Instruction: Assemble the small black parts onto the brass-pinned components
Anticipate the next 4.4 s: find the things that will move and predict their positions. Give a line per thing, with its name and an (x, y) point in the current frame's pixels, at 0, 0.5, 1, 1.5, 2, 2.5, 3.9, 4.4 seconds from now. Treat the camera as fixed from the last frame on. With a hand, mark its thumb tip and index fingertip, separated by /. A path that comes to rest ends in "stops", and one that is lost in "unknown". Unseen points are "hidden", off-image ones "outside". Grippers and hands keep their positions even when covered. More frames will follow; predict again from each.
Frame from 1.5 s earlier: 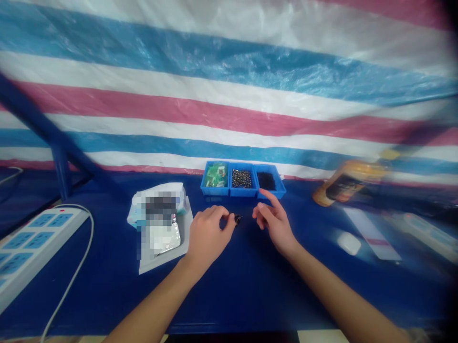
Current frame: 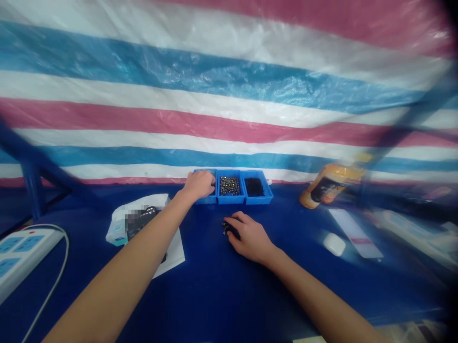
small black and brass component: hidden hidden (233, 225) (232, 226) (235, 230) hidden (232, 226) (241, 221)
left hand: (211, 187)/(212, 190) (225, 182)/(225, 179) (215, 224)/(220, 219) (231, 229)/(231, 236) (223, 220)/(221, 234) (220, 220)/(218, 230) (229, 230)/(232, 230) (223, 224)/(223, 230)
right hand: (231, 233)/(224, 220) (230, 230)/(227, 228) (235, 229)/(234, 227) (237, 229)/(232, 228) (236, 227)/(241, 237) (231, 235)/(230, 220) (235, 227)/(233, 228) (241, 217)/(239, 225)

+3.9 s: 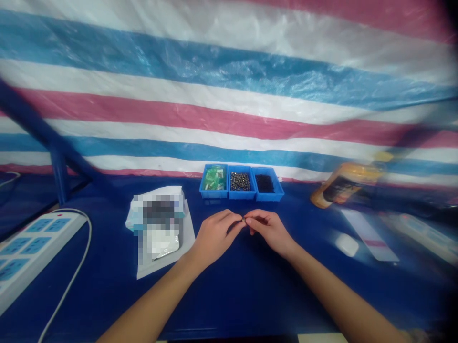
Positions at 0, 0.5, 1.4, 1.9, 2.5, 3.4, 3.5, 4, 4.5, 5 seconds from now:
small black and brass component: (244, 219) (253, 215) (246, 219) (243, 221) (244, 221) (242, 223) (242, 223) (241, 224) (242, 220) (243, 216)
left hand: (241, 223)/(243, 223) (235, 217)/(235, 223) (229, 223)/(234, 222) (238, 219)/(241, 226) (243, 223)/(241, 233) (236, 225)/(237, 225) (237, 225)/(238, 225) (242, 221)/(239, 221) (233, 210)/(233, 214) (235, 215)/(237, 219)
right hand: (248, 221)/(245, 221) (254, 211)/(250, 219) (239, 230)/(235, 230) (246, 226)/(243, 222) (248, 225)/(244, 223) (245, 224)/(240, 220) (246, 223)/(242, 219) (241, 232)/(243, 229) (254, 210)/(250, 214) (246, 220)/(243, 218)

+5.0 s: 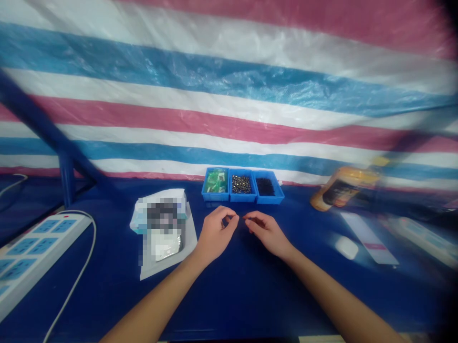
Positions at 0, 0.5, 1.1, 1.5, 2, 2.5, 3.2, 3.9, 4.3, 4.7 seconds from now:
blue plastic bin: (242, 186) (242, 186) (242, 186) (242, 186) (239, 184) (242, 185) (242, 225) (242, 217) stops
pile of brass-pinned components: (241, 185) (241, 185) (241, 185) (241, 185) (239, 183) (241, 183) (238, 229) (240, 219) (242, 217) (242, 223)
left hand: (237, 217)/(238, 222) (193, 241)/(181, 232) (247, 242)/(248, 238) (234, 226)/(237, 212) (237, 230)/(237, 210) (221, 210)/(216, 196) (234, 223)/(236, 204) (220, 200)/(227, 197) (219, 199)/(226, 197) (220, 209)/(227, 205)
right hand: (247, 222)/(244, 221) (244, 227)/(241, 227) (246, 234)/(241, 235) (260, 210)/(275, 188) (249, 198)/(242, 194) (252, 202)/(247, 198) (255, 202)/(258, 186) (265, 202)/(258, 198) (267, 199)/(259, 196) (267, 209)/(258, 202)

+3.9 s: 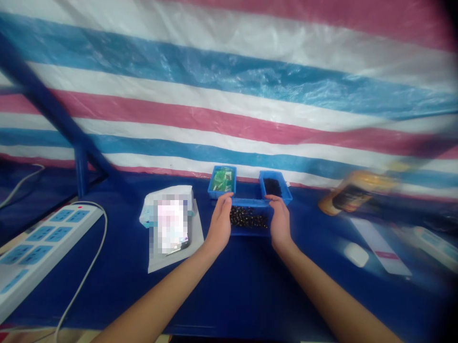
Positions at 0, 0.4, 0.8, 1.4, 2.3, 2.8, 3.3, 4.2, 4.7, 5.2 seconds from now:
blue plastic bin: (250, 217) (251, 213) (251, 216) (250, 218) (252, 217) (253, 218) (253, 220) (245, 211) (263, 205) (263, 189)
pile of brass-pinned components: (248, 219) (251, 217) (250, 223) (249, 229) (252, 247) stops
left hand: (228, 199)/(234, 196) (227, 198)/(234, 197) (227, 208)/(234, 204) (228, 214)/(233, 209) (230, 217)/(234, 210) (230, 218)/(235, 209) (230, 220)/(236, 209) (218, 211)/(223, 198) (220, 199)/(222, 190) (244, 208)/(246, 205)
right hand: (273, 203)/(265, 199) (275, 200)/(266, 197) (275, 211)/(266, 203) (275, 216)/(267, 209) (282, 218)/(270, 212) (282, 219)/(271, 211) (285, 220)/(273, 210) (272, 221)/(270, 195) (292, 192)/(281, 189) (275, 196)/(275, 201)

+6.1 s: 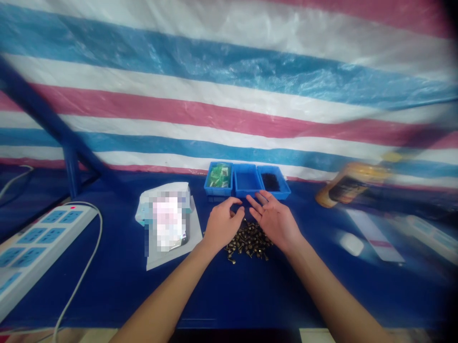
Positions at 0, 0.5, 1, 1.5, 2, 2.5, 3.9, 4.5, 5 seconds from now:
blue plastic bin: (273, 181) (273, 182) (279, 187) (285, 182) (256, 196) (250, 204) stops
pile of small black parts: (270, 181) (270, 181) (277, 186) (277, 179) (252, 197) (246, 204) (246, 211) (247, 220) (246, 231)
left hand: (242, 208)/(244, 205) (243, 210)/(245, 207) (243, 210)/(245, 207) (241, 207)/(241, 203) (217, 189)/(227, 189) (220, 190)/(222, 185) (224, 193)/(231, 189) (226, 195)/(230, 197) (227, 197)/(230, 197)
right hand: (264, 206)/(264, 195) (279, 189)/(283, 196) (290, 193)/(296, 196) (299, 192)/(307, 198) (277, 199)/(288, 203) (268, 203)/(279, 207) (269, 194)/(266, 192) (266, 203)/(264, 195) (268, 204)/(265, 196)

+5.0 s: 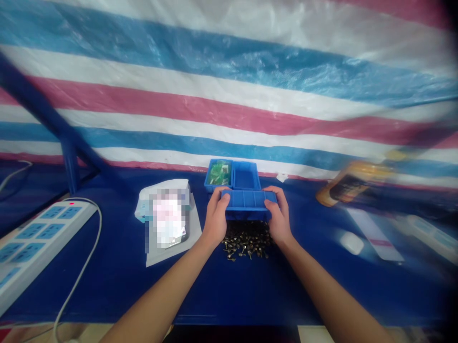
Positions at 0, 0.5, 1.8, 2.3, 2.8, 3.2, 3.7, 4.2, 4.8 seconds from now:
blue plastic bin: (248, 203) (249, 203) (251, 206) (251, 207) (249, 205) (253, 202) (260, 197) (273, 182) (272, 180)
left hand: (227, 194)/(230, 195) (227, 195)/(231, 195) (229, 205)/(234, 196) (231, 205)/(231, 195) (227, 202)/(227, 193) (221, 199)/(230, 190) (212, 189)/(216, 184) (224, 192)/(222, 187) (169, 257)/(172, 245)
right hand: (268, 202)/(266, 194) (269, 202)/(266, 193) (273, 208)/(270, 192) (272, 209)/(269, 192) (257, 217)/(268, 190) (262, 208)/(272, 191) (276, 197)/(282, 186) (296, 183)/(286, 183) (287, 182)/(284, 183)

